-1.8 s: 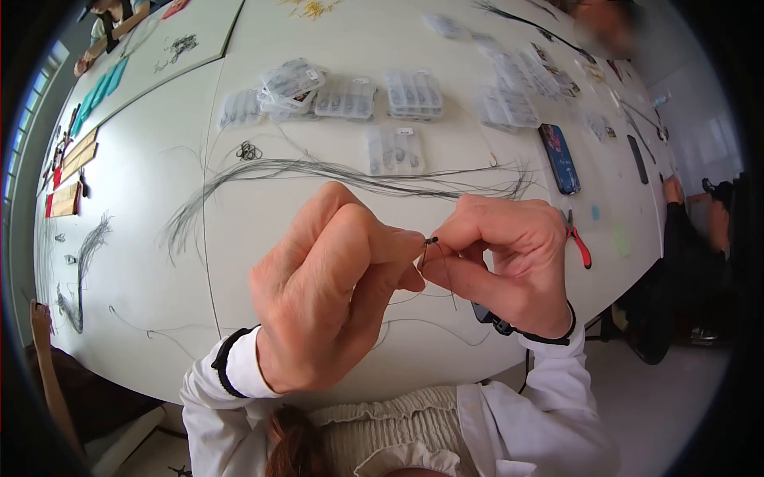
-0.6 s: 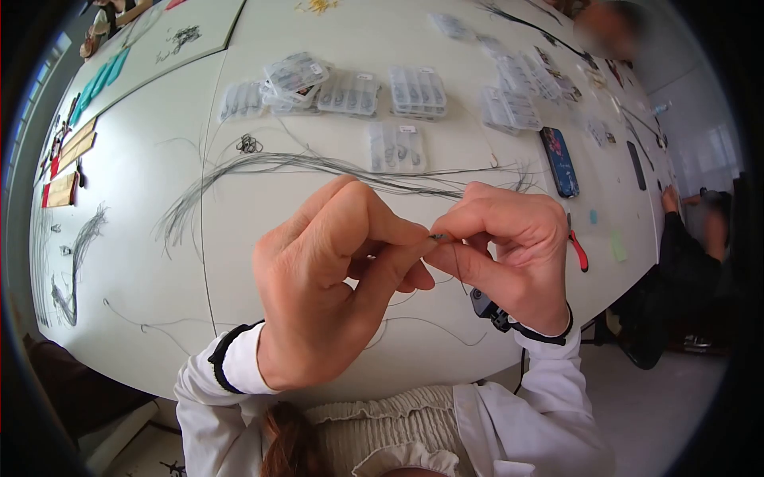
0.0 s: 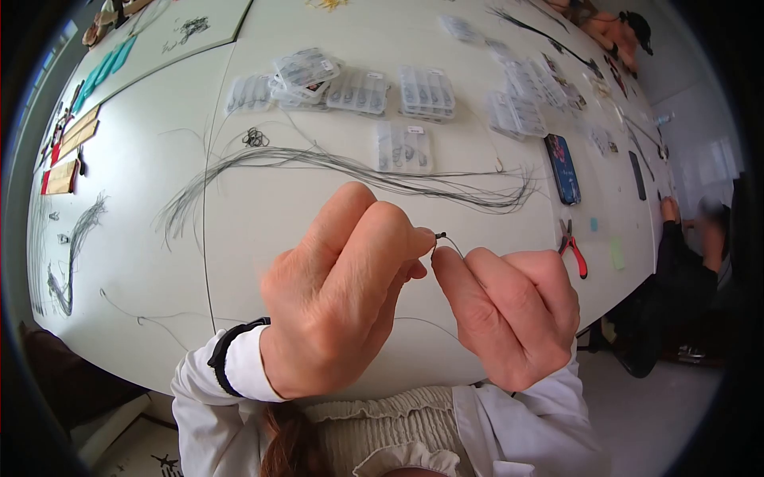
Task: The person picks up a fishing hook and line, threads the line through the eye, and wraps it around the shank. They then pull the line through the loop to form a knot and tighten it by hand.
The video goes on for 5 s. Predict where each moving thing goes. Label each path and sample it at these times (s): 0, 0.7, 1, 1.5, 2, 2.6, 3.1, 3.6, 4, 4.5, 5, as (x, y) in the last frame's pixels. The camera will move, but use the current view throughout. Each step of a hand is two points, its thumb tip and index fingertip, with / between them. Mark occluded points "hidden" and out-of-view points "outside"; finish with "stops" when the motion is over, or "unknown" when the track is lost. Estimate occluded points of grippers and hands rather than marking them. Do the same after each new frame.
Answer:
small black fishing hook: (438, 236) (464, 261) (468, 268) (462, 274) (472, 275) (461, 257) (456, 246) (451, 251) (451, 248) (453, 256) (449, 248)
thin dark fishing line: (454, 244) (471, 270) (463, 257) (456, 260) (477, 296) (484, 268) (450, 215) (413, 218) (453, 249) (493, 264) (446, 262)
left hand: (393, 236)/(399, 245) (426, 262)/(428, 274) (439, 274)/(441, 281) (418, 269)/(428, 278) (421, 264)/(435, 276) (421, 245)/(427, 264) (417, 238)/(429, 255) (405, 253)/(374, 211) (406, 258)/(387, 230) (407, 256)/(422, 233) (397, 265)/(406, 241)
right hand: (463, 269)/(460, 256) (459, 243)/(462, 238) (468, 241)/(471, 236) (478, 258)/(486, 254) (461, 262)/(467, 259) (466, 237)/(461, 227) (456, 250)/(467, 247) (452, 257)/(471, 242) (456, 270)/(466, 250) (465, 267)/(478, 252) (473, 265)/(484, 252)

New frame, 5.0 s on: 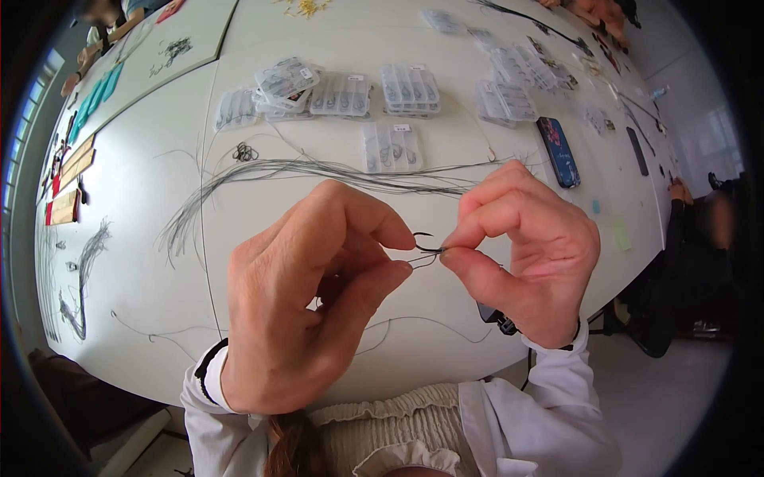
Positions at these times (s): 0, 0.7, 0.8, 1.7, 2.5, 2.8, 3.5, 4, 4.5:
small black fishing hook: (425, 248) (419, 264) (420, 267) (426, 261) (441, 275) (431, 250) (436, 257) (441, 260) (404, 227)
thin dark fishing line: (424, 262) (477, 270) (478, 271) (476, 256) (481, 266) (452, 237) (480, 254) (483, 266) (434, 241)
left hand: (375, 268)/(376, 246) (407, 278)/(408, 255) (415, 291)/(411, 261) (382, 260)/(392, 259) (399, 270)/(408, 266) (382, 254)/(395, 252) (414, 270)/(411, 258) (402, 260)/(406, 254) (353, 232)/(379, 229)
right hand: (455, 262)/(463, 249) (448, 274)/(460, 262) (450, 277)/(457, 262) (419, 289)/(428, 269) (439, 269)/(436, 242) (434, 279)/(413, 228) (448, 261)/(457, 250) (453, 251)/(465, 247) (434, 252)/(447, 230)

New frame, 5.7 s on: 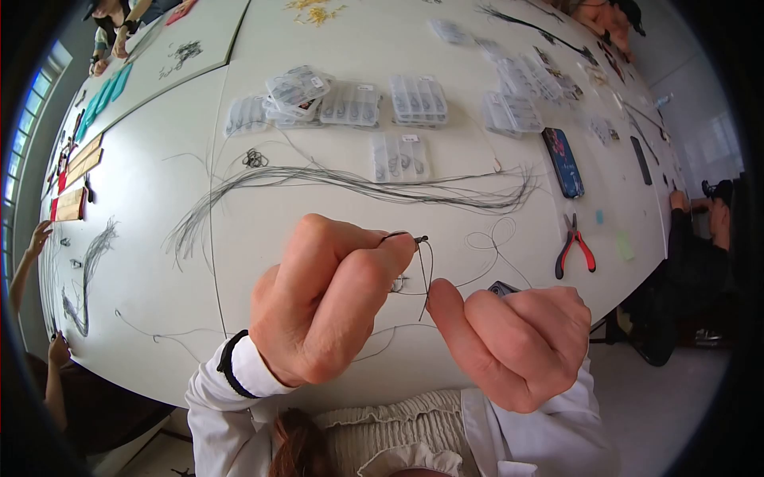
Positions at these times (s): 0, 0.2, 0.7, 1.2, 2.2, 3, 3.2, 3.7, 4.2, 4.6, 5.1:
small black fishing hook: (417, 240) (425, 248) (441, 288) (440, 274) (441, 264) hidden hidden hidden (441, 273) (442, 261) (445, 268)
thin dark fishing line: (430, 268) (439, 276) (457, 282) (446, 317) (467, 274) (456, 262) (454, 259) (448, 252) (447, 274) (470, 258) (479, 267)
left hand: (362, 262)/(388, 232) (380, 251)/(406, 252) (420, 307)/(432, 300) (405, 272)/(432, 285) (399, 264)/(420, 271) (399, 270)/(427, 273) (395, 268)/(427, 270) (400, 265)/(432, 272) (410, 275)/(410, 273) (401, 264)/(405, 264) (407, 265)/(417, 265)
right hand: (464, 309)/(441, 295) (468, 318)/(448, 313) (468, 278)/(481, 269) (442, 282)/(447, 268) (461, 289)/(473, 255) (454, 270)/(460, 253) (453, 268)/(457, 253) (459, 277)/(460, 260) (446, 260)/(459, 256) (459, 278)/(461, 247) (455, 274)/(467, 261)

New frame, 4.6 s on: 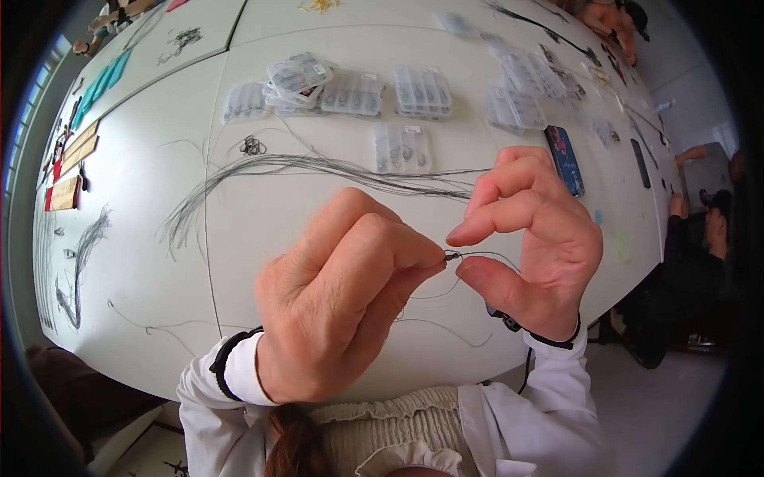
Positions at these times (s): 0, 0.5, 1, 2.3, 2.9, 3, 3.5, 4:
small black fishing hook: (450, 255) (452, 263) (450, 256) (467, 284) (462, 280) (463, 278) (453, 269) (456, 274)
thin dark fishing line: (480, 253) (487, 262) (480, 250) (492, 264) (481, 266) (485, 266) (464, 247) (463, 260)
left hand: (407, 257)/(412, 258) (413, 259)/(424, 259) (412, 265)/(420, 262) (425, 288)/(439, 289) (421, 282)/(447, 286) (418, 281)/(442, 284) (432, 279)/(430, 274) (422, 281)/(422, 287)
right hand: (466, 274)/(470, 241) (461, 269)/(475, 256) (459, 270)/(468, 241) (451, 288)/(460, 263) (472, 293)/(477, 269) (474, 288)/(479, 269) (470, 276)/(478, 255) (470, 281)/(464, 242)

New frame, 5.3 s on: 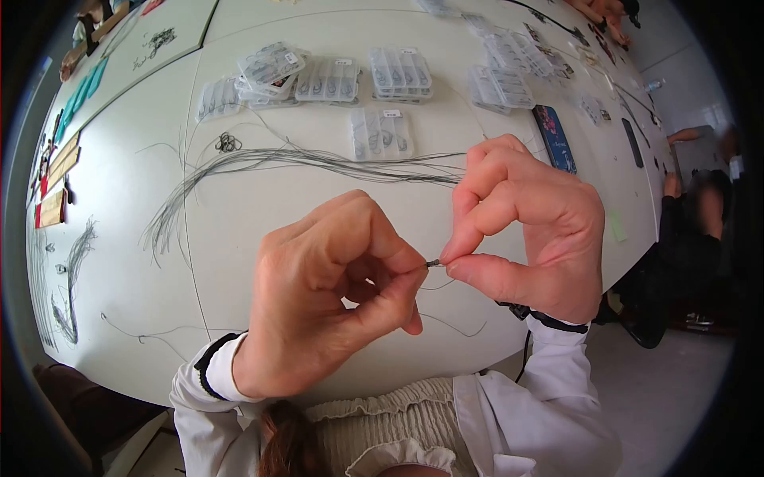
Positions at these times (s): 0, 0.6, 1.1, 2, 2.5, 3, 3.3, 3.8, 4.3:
small black fishing hook: (431, 264) (426, 258) (437, 274) (438, 279) (440, 272) (452, 293) (447, 286) (426, 254) (404, 238)
thin dark fishing line: (443, 265) (442, 256) (451, 260) (453, 262) (455, 267) (473, 299) (469, 295) (455, 267) (418, 248)
left hand: (409, 276)/(398, 278) (396, 274)/(393, 277) (404, 280)/(409, 287) (396, 296)/(412, 281) (401, 285)/(415, 283) (417, 302)/(427, 300) (405, 293)/(417, 301) (392, 263)/(397, 259) (369, 242)/(371, 251)
right hand: (463, 273)/(463, 257) (444, 294)/(448, 271) (444, 298)/(453, 279) unknown

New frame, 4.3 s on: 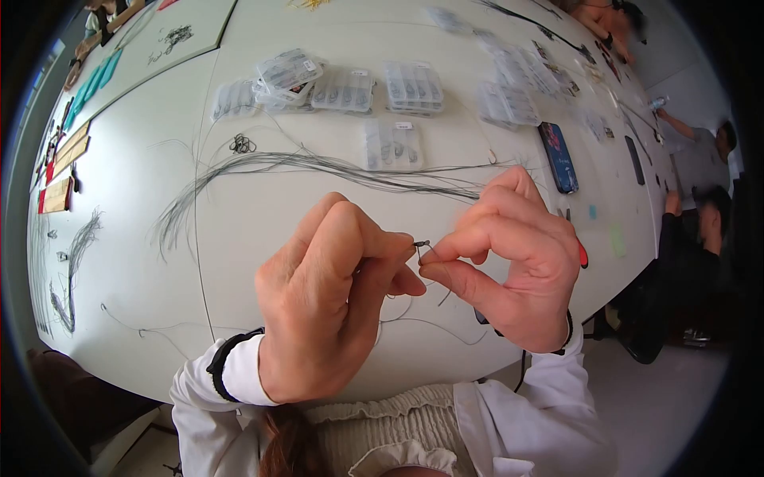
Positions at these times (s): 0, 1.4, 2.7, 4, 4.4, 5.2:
small black fishing hook: (419, 243) (427, 255) (448, 289) (433, 261) (430, 260) (413, 253)
thin dark fishing line: (431, 253) (452, 274) (438, 272) (433, 252) (432, 256) (421, 245)
left hand: (385, 246)/(388, 254) (402, 260)/(404, 260) (413, 294)/(420, 287) (386, 257)/(407, 264) (407, 264)/(407, 257) (394, 260)/(396, 253)
right hand: (430, 278)/(444, 267) (429, 262)/(434, 254) (451, 269)/(467, 257) (446, 270)/(455, 259) (445, 269)/(459, 252) (441, 259)/(450, 238)

